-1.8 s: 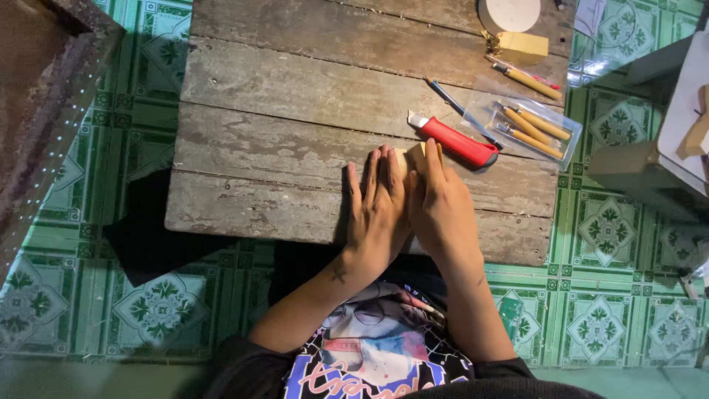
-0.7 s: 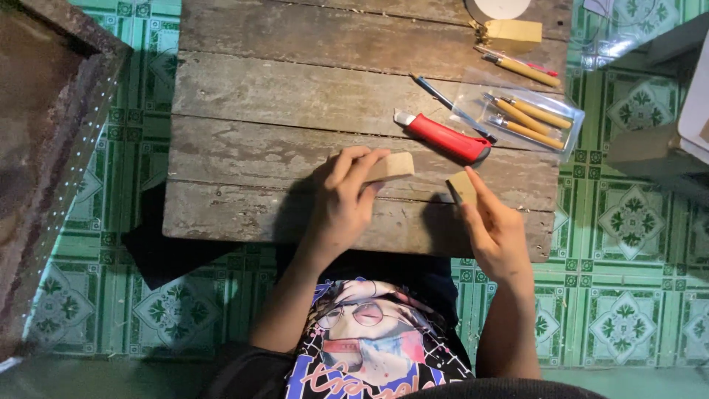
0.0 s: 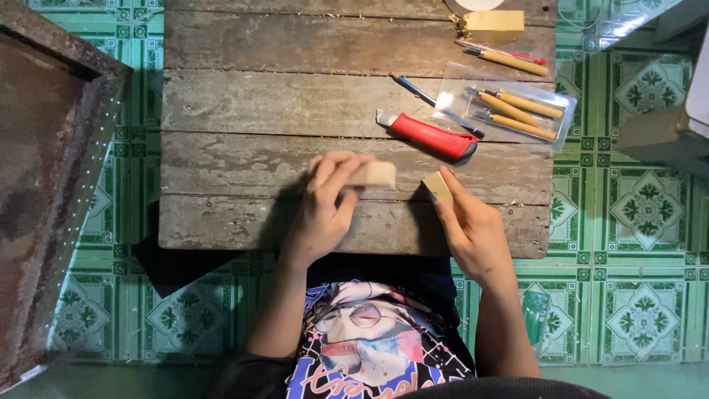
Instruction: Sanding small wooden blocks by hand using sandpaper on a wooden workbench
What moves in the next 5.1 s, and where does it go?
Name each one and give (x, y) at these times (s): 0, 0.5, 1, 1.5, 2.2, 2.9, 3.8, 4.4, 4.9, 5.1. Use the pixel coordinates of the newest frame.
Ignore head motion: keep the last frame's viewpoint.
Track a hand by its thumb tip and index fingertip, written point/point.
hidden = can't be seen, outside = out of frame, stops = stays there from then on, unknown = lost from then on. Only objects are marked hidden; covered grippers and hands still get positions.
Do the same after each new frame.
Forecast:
wooden block with beveled end: (368, 174) (359, 164) (354, 165) (357, 165) (359, 165) stops
plain rectangular wooden block: (439, 190) (400, 163) (387, 168) (381, 164) (386, 173) (388, 176) (383, 151) (384, 175) (382, 149) (383, 175)
small dark sandpaper piece: (429, 194) (390, 167) (378, 170) (374, 167) (378, 175) hidden hidden hidden hidden hidden
left hand: (357, 190)/(370, 162) (362, 175)/(362, 150) (365, 173)/(357, 151) (370, 175)/(356, 153) stops
right hand: (441, 206)/(440, 171) (399, 180)/(410, 143) (383, 186)/(398, 148) (379, 179)/(392, 143) (381, 189)/(395, 154) (382, 195)/(398, 159) (379, 170)/(395, 134) (379, 192)/(396, 156) (380, 170)/(394, 130) (380, 196)/(394, 156)

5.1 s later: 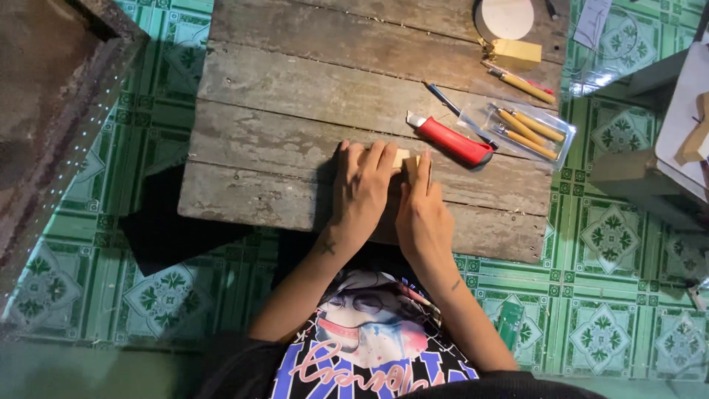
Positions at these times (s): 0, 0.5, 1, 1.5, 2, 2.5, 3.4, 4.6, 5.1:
plain rectangular wooden block: (413, 168) (411, 150) (412, 167) (411, 158) (411, 138) (412, 162) (411, 155) (406, 157) (411, 170)
left hand: (402, 170)/(392, 148) (400, 170)/(392, 148) (401, 172)/(392, 149) (400, 170)/(393, 146) (398, 167)/(392, 146) (401, 170)/(391, 148) (398, 168)/(389, 148) (384, 164)/(388, 149) (387, 167)/(390, 154)
right hand: (407, 187)/(425, 152) (406, 169)/(423, 131) (406, 187)/(424, 153) (405, 175)/(423, 141) (406, 155)/(423, 121) (407, 180)/(426, 147) (405, 170)/(424, 134) (401, 173)/(418, 138) (405, 189)/(423, 155)

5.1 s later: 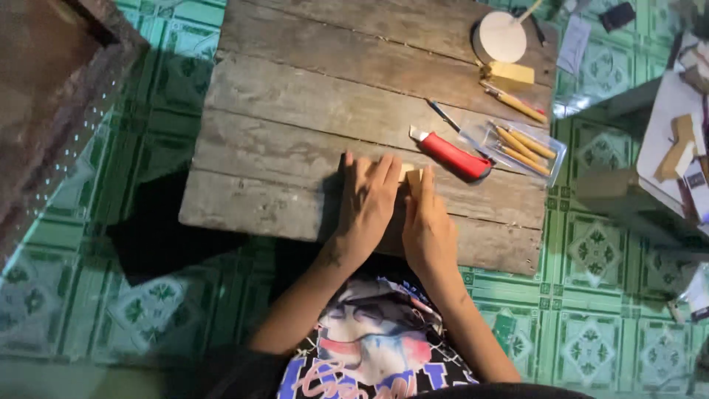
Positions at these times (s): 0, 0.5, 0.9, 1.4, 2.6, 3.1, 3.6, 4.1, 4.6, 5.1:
wooden block with beveled end: (404, 172) (400, 173) (401, 172) (424, 187) (396, 183) (393, 183) (392, 187) (394, 184) (398, 191) (401, 205)
plain rectangular wooden block: (415, 182) (411, 152) (453, 193) (462, 196) (455, 196) (453, 197) stops
left hand: (394, 178)/(397, 166) (397, 179)/(395, 164) (405, 186)/(398, 162) (426, 207)/(424, 170) (407, 200)/(392, 164) (400, 197)/(387, 165) (398, 197)/(391, 169) (393, 195)/(394, 170) (388, 195)/(405, 173) (387, 211)/(403, 194)
right hand: (410, 201)/(428, 167) (408, 170)/(422, 138) (457, 212)/(463, 179) (473, 207)/(467, 175) (461, 210)/(458, 179) (457, 212)/(456, 181) (457, 215)/(455, 183) (456, 216)/(454, 185) (455, 214)/(453, 181) (455, 218)/(454, 186)

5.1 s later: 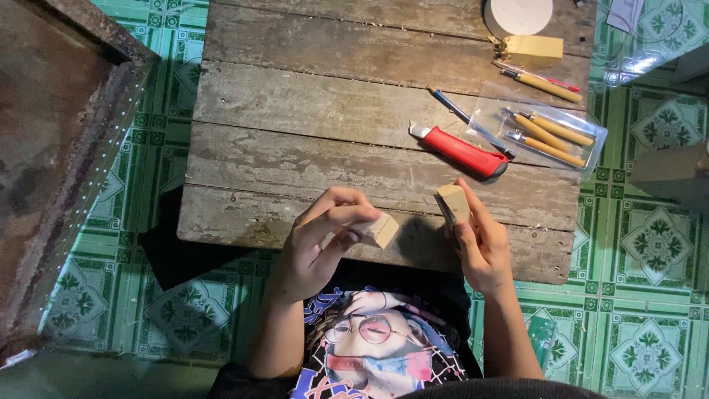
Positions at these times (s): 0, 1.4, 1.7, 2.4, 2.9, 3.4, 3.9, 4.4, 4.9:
wooden block with beveled end: (374, 228) (360, 152) (366, 158) (367, 191) (357, 188) (361, 178) (368, 177) stops
plain rectangular wooden block: (453, 205) (455, 215) (455, 214) (458, 218) (460, 215) (440, 211) (429, 195) (395, 176) (394, 175)
small dark sandpaper piece: (443, 209) (445, 221) (445, 218) (475, 215) (476, 212) (448, 206) (433, 192) (402, 172) (408, 172)
left hand: (358, 236)/(378, 215) (353, 161)/(349, 107) (362, 168)/(363, 116) (366, 207)/(367, 161) (369, 196)/(359, 164) (373, 188)/(369, 166) (366, 190)/(368, 164) (364, 186)/(371, 166) (369, 190)/(369, 166)
right hand: (460, 226)/(460, 189) (462, 233)/(460, 195) (463, 233)/(461, 195) (456, 238)/(476, 187) (460, 234)/(460, 203) (433, 225)/(448, 198) (436, 211)/(430, 178) (400, 193)/(400, 155) (395, 188)/(392, 158)

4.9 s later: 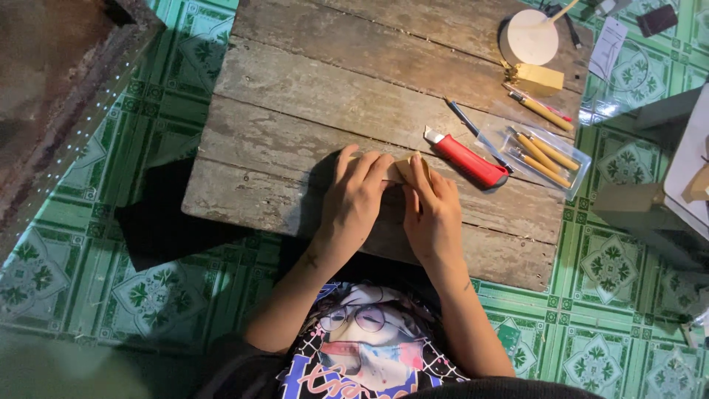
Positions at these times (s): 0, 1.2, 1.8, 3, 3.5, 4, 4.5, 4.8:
plain rectangular wooden block: (411, 173) (414, 197) (435, 210) (485, 231) (463, 197) (461, 198) (464, 203) (464, 207)
small dark sandpaper piece: (424, 171) (429, 191) (442, 223) (428, 205) (450, 222) (454, 213) (451, 218) (449, 218)
left hand: (384, 184)/(390, 161) (390, 186)/(386, 163) (444, 227)/(445, 180) (420, 207)/(408, 183) (444, 232)/(433, 217) (459, 223)/(451, 208) (462, 230)/(457, 197) (460, 233)/(455, 201)
right hand: (409, 186)/(412, 156) (414, 216)/(418, 182) (458, 214)/(445, 181) (476, 250)/(481, 219) (477, 230)/(462, 202) (455, 222)/(454, 203) stops

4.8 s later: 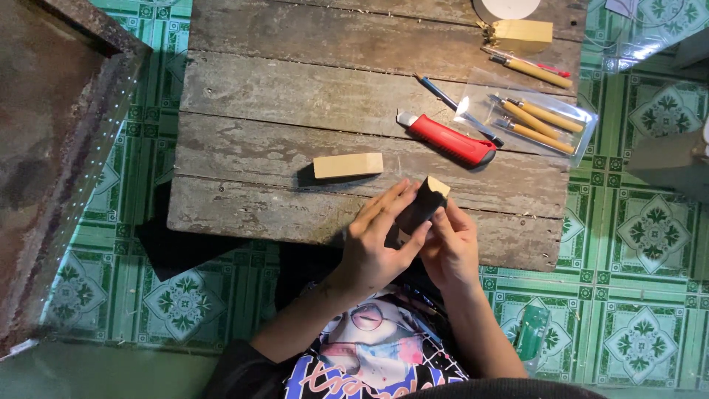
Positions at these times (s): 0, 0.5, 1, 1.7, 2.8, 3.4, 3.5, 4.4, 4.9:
plain rectangular wooden block: (435, 192) (436, 204) (411, 209) (378, 156) (379, 167) (378, 164) (371, 150) (372, 145) (378, 152)
small dark sandpaper piece: (421, 206) (419, 216) (413, 224) (373, 148) (379, 156) (379, 153) (368, 139) (363, 139) (370, 144)
left hand: (426, 222)/(413, 189) (430, 229)/(421, 191) (418, 231)/(410, 182) (356, 178)/(352, 151) (348, 173)/(348, 158) (355, 177)/(348, 159) (354, 176)/(347, 157) (341, 171)/(348, 158) (343, 171)/(351, 156)
right hand: (435, 209)/(430, 191) (434, 219)/(440, 196) (408, 238)/(424, 203) (382, 179)/(380, 150) (377, 193)/(378, 162) (379, 188)/(380, 157) (374, 171)/(373, 138) (371, 166)/(373, 131) (369, 172)/(374, 137)

